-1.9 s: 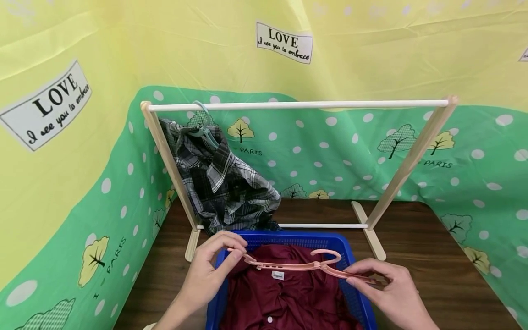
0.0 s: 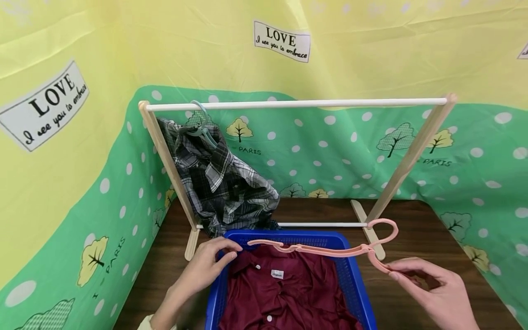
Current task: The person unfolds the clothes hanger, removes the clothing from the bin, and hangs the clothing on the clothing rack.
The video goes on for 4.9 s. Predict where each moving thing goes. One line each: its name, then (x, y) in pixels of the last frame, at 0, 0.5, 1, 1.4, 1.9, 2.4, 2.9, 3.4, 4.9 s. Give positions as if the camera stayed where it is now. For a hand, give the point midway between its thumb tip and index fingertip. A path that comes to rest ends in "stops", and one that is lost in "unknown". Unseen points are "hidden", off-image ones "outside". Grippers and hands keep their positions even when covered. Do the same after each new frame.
pink folding clothes hanger: (366, 248) (366, 247) (366, 249) (364, 250) (355, 258) (339, 262) (317, 266) (304, 271) (297, 271)
maroon button-up shirt: (285, 295) (285, 295) (285, 295) (284, 294) (283, 293) (286, 295) (294, 297) stops
left hand: (248, 254) (255, 259) (255, 267) (255, 264) (253, 258) (272, 267) (293, 284) (304, 290) (297, 277)
right hand: (402, 270) (401, 270) (401, 272) (399, 273) (393, 278) (376, 279) (356, 281) (344, 285) (342, 283)

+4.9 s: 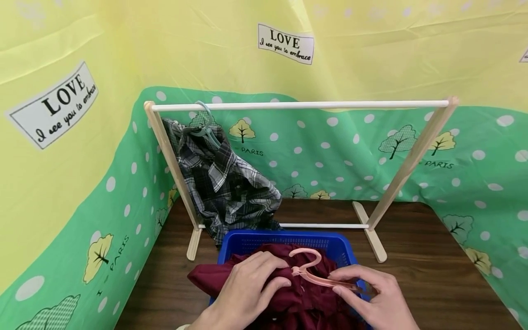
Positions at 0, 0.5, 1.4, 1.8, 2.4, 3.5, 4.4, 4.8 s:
pink folding clothes hanger: (299, 270) (280, 251) (279, 251) (279, 254) (275, 252) (266, 247) (262, 244) (259, 242)
maroon button-up shirt: (297, 299) (287, 293) (288, 294) (287, 296) (287, 294) (287, 291) (288, 287) (288, 287)
left hand: (299, 277) (283, 260) (281, 261) (282, 262) (277, 260) (270, 255) (266, 252) (264, 251)
right hand: (344, 283) (371, 265) (336, 285) (326, 292) (354, 270) (371, 263) (384, 256) (383, 252)

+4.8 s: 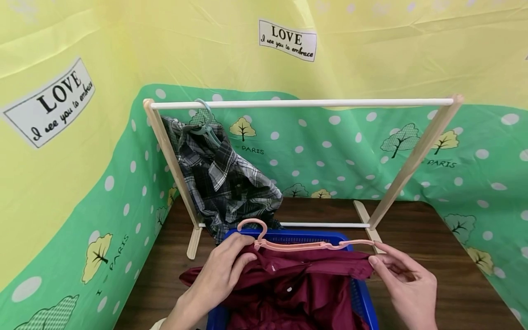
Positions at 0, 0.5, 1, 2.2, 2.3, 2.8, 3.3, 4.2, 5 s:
pink folding clothes hanger: (260, 242) (260, 239) (260, 237) (268, 245) (269, 246) (269, 247) (273, 254) (277, 258) (282, 264)
maroon button-up shirt: (289, 287) (290, 286) (290, 285) (290, 288) (290, 288) (289, 290) (289, 291) (289, 294) (290, 298)
left hand: (264, 251) (265, 249) (269, 243) (276, 247) (278, 249) (279, 251) (284, 258) (287, 260) (290, 269)
right hand: (385, 252) (390, 256) (389, 257) (385, 258) (383, 258) (378, 260) (374, 256) (366, 267) (350, 283)

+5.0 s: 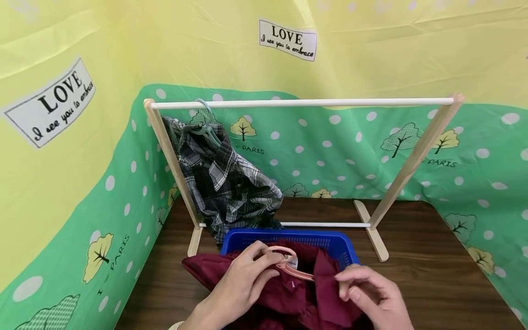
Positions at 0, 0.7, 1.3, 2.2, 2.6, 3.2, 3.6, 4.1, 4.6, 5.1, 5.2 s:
left hand: (291, 268) (291, 267) (282, 260) (277, 264) (276, 272) (276, 273) (276, 271) (274, 273) (272, 272) stops
right hand: (351, 283) (331, 280) (335, 278) (340, 282) (339, 278) (330, 278) (337, 276) (337, 282) (338, 286) (345, 283) (345, 284)

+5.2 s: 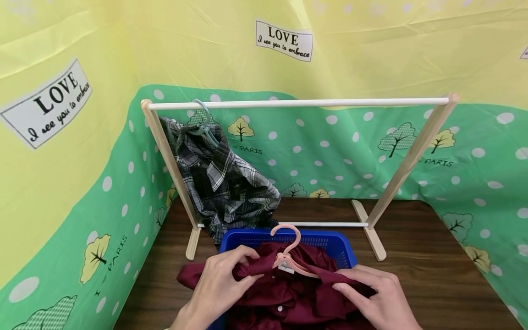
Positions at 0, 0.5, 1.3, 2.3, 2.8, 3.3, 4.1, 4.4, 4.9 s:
pink folding clothes hanger: (283, 257) (287, 255) (332, 232) hidden hidden hidden (382, 128) (374, 127) (369, 133)
maroon button-up shirt: (285, 296) (286, 294) (304, 283) hidden hidden hidden (356, 233) stops
left hand: (267, 269) (274, 268) (206, 260) (225, 279) stops
right hand: (343, 283) (345, 282) (389, 271) unknown

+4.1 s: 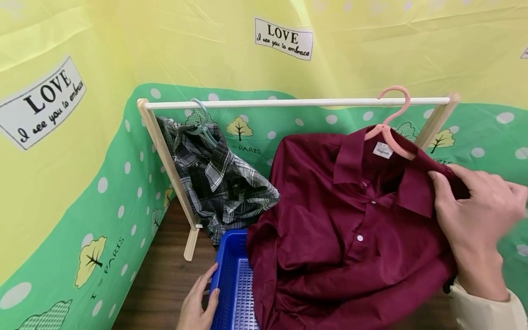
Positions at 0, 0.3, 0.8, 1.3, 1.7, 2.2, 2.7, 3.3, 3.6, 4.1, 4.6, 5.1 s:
pink folding clothes hanger: (383, 127) (375, 126) (369, 133) stops
right hand: (456, 165) (445, 161) (436, 166) (446, 183) (414, 236) (363, 298) (349, 300) (358, 281) (364, 271) (385, 249) (406, 237) (390, 241)

